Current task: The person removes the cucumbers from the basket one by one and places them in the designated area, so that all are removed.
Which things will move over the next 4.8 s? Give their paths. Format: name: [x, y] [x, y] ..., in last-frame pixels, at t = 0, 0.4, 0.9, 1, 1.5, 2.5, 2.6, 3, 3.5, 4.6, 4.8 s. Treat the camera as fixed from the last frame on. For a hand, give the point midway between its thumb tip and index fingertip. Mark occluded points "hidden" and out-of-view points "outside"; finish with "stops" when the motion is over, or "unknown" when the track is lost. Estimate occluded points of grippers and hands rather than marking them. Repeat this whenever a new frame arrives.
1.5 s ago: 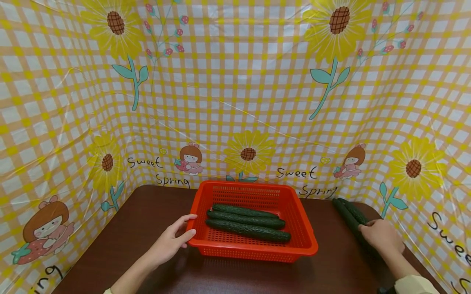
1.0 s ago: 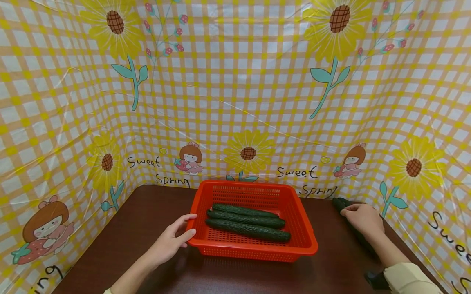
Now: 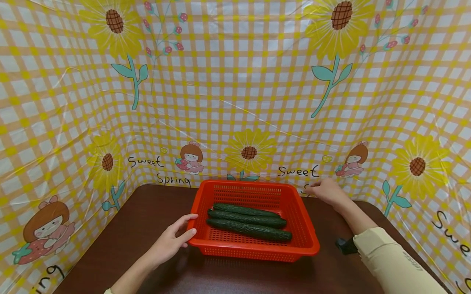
right hand: [315, 191] [301, 190] [287, 188] [286, 189] [275, 194] [270, 204] [270, 205] [269, 208] stops

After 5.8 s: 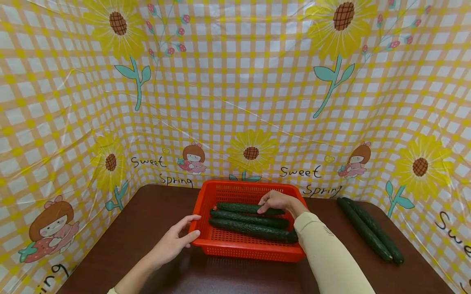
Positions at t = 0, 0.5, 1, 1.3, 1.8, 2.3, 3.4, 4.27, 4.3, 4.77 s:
dark green cucumber: [251, 208] [251, 203] [253, 196] [256, 192] [261, 188] [272, 184] [305, 189] [333, 200] [334, 201] [343, 211]
right hand: [270, 208] [271, 203] [274, 195] [276, 191] [282, 189] [292, 187] [323, 193] [350, 204] [350, 204] [358, 213]

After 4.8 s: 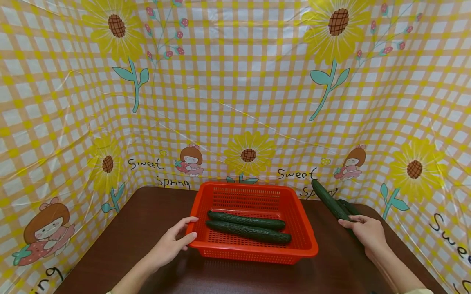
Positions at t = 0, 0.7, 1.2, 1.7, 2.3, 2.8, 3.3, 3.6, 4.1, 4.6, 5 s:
dark green cucumber: [339, 212] [345, 223] [348, 228] stops
right hand: [353, 215] [357, 227] [360, 234] unknown

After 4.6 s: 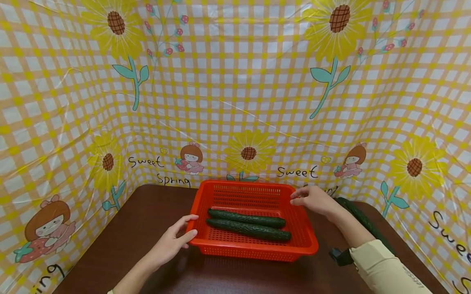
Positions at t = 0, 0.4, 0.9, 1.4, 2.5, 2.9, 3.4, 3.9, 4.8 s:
right hand: [302, 199] [290, 194] [280, 193] [274, 201] [270, 213] [270, 216] [271, 218] stops

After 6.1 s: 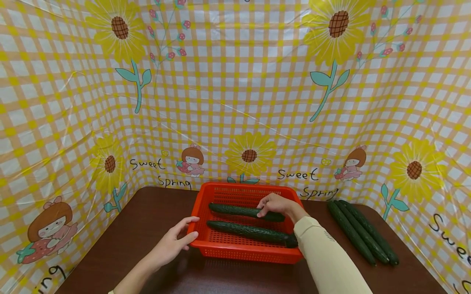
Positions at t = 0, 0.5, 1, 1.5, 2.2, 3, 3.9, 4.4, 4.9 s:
dark green cucumber: [247, 212] [253, 205] [256, 197] [262, 191] [279, 188] [308, 194] [328, 213] [333, 223] [338, 227]
right hand: [270, 212] [275, 205] [278, 198] [281, 192] [298, 193] [324, 197] [342, 217] [346, 228] [351, 233]

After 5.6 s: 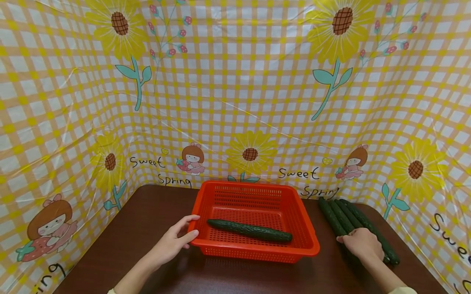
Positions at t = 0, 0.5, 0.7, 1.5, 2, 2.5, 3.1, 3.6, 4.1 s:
right hand: [351, 240] [352, 235] [352, 232] [329, 215] [319, 211] [305, 203] [287, 195] [278, 199] [271, 209]

